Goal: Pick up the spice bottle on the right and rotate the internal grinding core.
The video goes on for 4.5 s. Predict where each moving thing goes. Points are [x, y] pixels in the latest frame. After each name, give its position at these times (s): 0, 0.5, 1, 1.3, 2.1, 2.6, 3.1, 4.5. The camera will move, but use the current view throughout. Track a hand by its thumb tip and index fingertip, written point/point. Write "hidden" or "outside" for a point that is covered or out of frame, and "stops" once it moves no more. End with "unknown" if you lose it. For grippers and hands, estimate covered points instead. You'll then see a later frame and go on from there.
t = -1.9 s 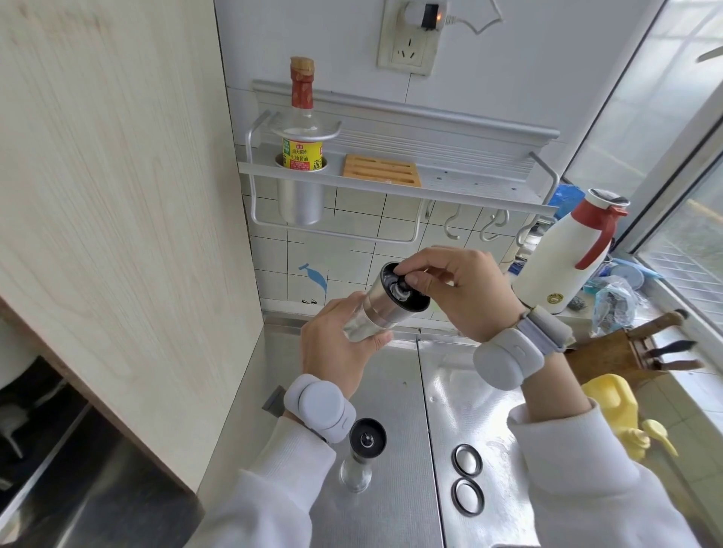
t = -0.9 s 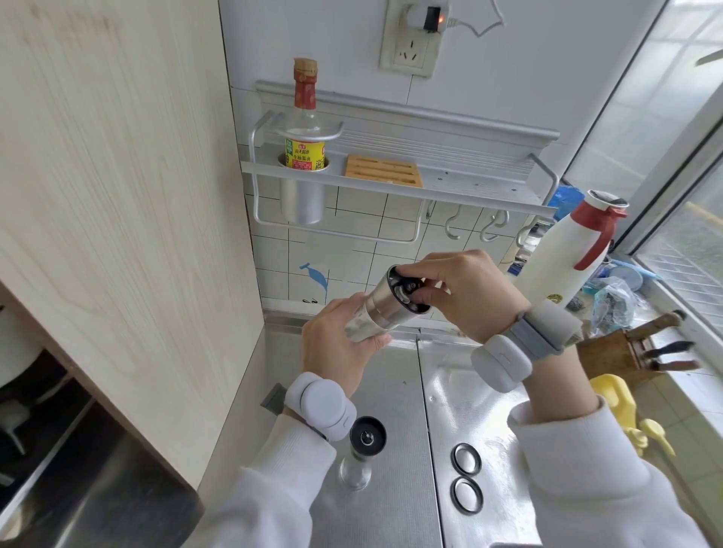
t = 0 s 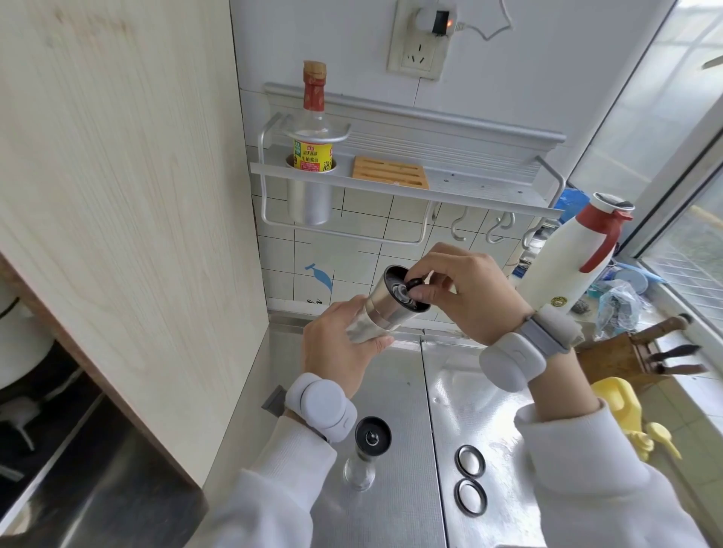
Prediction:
right hand: [412, 289]/[405, 283] [411, 289]/[401, 273] [415, 297]/[401, 283] [418, 296]/[403, 281] [419, 292]/[402, 277] [410, 288]/[396, 273] [409, 292]/[393, 275] [411, 291]/[400, 269]

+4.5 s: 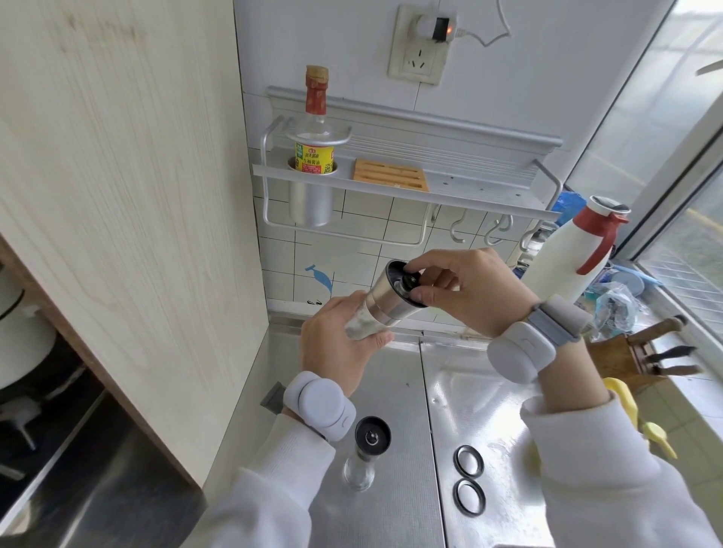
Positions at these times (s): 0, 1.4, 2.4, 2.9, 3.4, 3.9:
right hand: [411, 291]/[401, 270] [406, 283]/[403, 278] [396, 278]/[403, 281] [409, 283]/[393, 269] [406, 288]/[392, 271] [404, 286]/[405, 280]

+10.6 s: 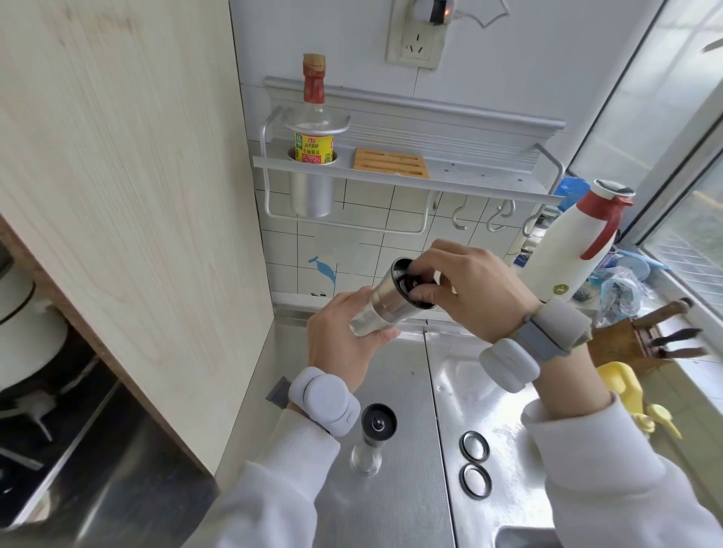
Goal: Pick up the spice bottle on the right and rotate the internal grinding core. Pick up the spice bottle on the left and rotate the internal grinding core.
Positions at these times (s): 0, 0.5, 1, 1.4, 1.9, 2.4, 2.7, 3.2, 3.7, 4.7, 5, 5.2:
glass and steel spice grinder with black top: [385, 304] [396, 309] [413, 309] [415, 306] [407, 297] [401, 298] [406, 312] [433, 324] [525, 335] [536, 455] [494, 463] [482, 460]
left hand: [398, 331]/[382, 305] [403, 337]/[387, 308] [414, 335]/[399, 308] [413, 333]/[398, 304] [409, 325]/[393, 294] [404, 326]/[384, 291] [405, 335]/[386, 299] [410, 341]/[394, 311] [465, 347]/[451, 315] [478, 476]/[461, 433] [451, 486]/[446, 449] [447, 486]/[437, 446]
right hand: [409, 283]/[407, 271] [413, 285]/[415, 279] [421, 282]/[432, 276] [425, 282]/[427, 270] [423, 280]/[422, 265] [425, 279]/[423, 266] [412, 278]/[425, 281] [428, 289]/[425, 277] [498, 289]/[494, 266] [470, 448]/[466, 408] [447, 468]/[444, 432] [441, 470]/[437, 426]

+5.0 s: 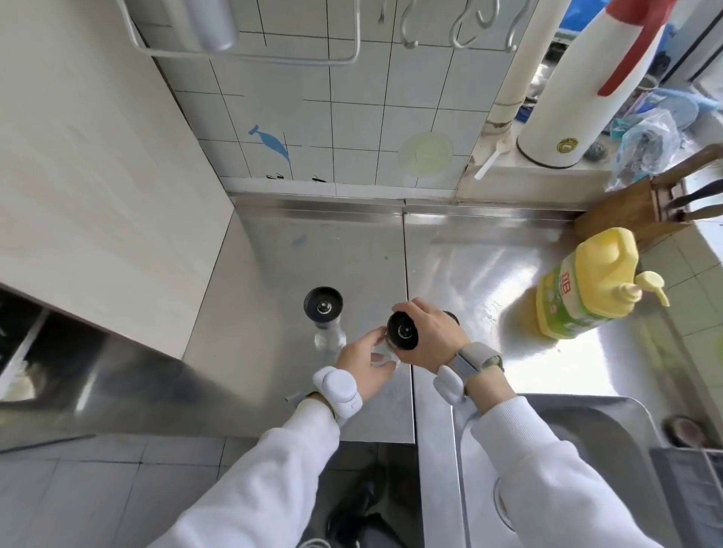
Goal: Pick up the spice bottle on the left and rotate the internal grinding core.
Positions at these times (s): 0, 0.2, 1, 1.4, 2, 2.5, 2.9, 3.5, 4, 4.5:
glass and steel spice grinder with black top: [396, 338] [387, 336] [354, 337] stops
glass and steel spice grinder with black top: [327, 320] [327, 320] [323, 317] [324, 317] [298, 202] [267, 147] [250, 144] [251, 164] [261, 176] [266, 175]
left hand: [394, 361]/[394, 328] [390, 361]/[386, 325] [312, 334]/[307, 307] [304, 327]/[294, 292] [311, 229]/[297, 198] [278, 181]/[255, 134] [262, 179]/[239, 129] [265, 193]/[236, 139] [273, 202]/[248, 146] [280, 201]/[252, 144]
right hand: [392, 345]/[393, 311] [387, 347]/[388, 305] [315, 327]/[325, 277] [311, 321]/[325, 288] [268, 203]/[294, 149] [250, 108]/[279, 107] [232, 105]/[262, 99] [250, 128]/[268, 119] [279, 153]/[274, 129] [296, 154]/[284, 128]

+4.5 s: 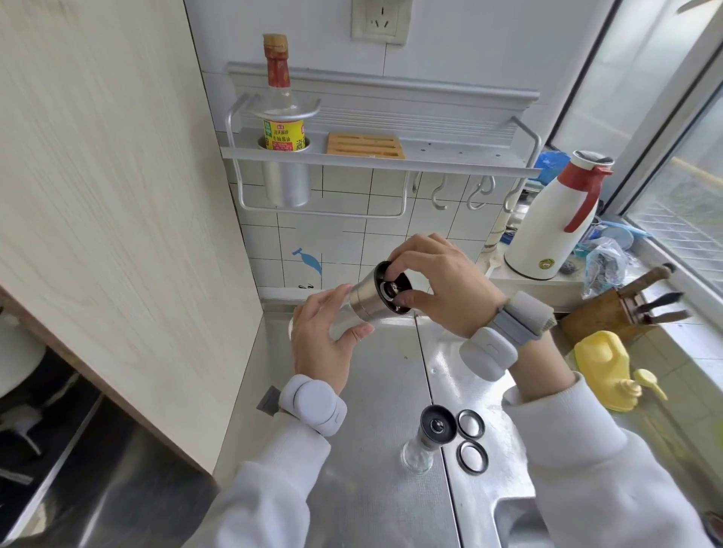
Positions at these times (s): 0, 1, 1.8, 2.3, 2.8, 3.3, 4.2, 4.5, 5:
glass and steel spice grinder with black top: [356, 304] [355, 300] [358, 306] [361, 306] [363, 310] [360, 311] [352, 315] [353, 336] [348, 388]
left hand: [368, 324]/[350, 283] [366, 321]/[349, 280] [369, 326]/[353, 285] [372, 328]/[352, 287] [375, 331]/[356, 292] [369, 333]/[353, 294] [358, 343]/[343, 307] [355, 361]/[344, 328] [358, 410]/[352, 384]
right hand: [396, 295]/[388, 278] [390, 291]/[383, 274] [386, 289]/[393, 283] [387, 288]/[392, 279] [397, 299]/[389, 282] [385, 295]/[387, 284] [346, 328]/[363, 273] [361, 345]/[349, 306] [364, 394]/[335, 359]

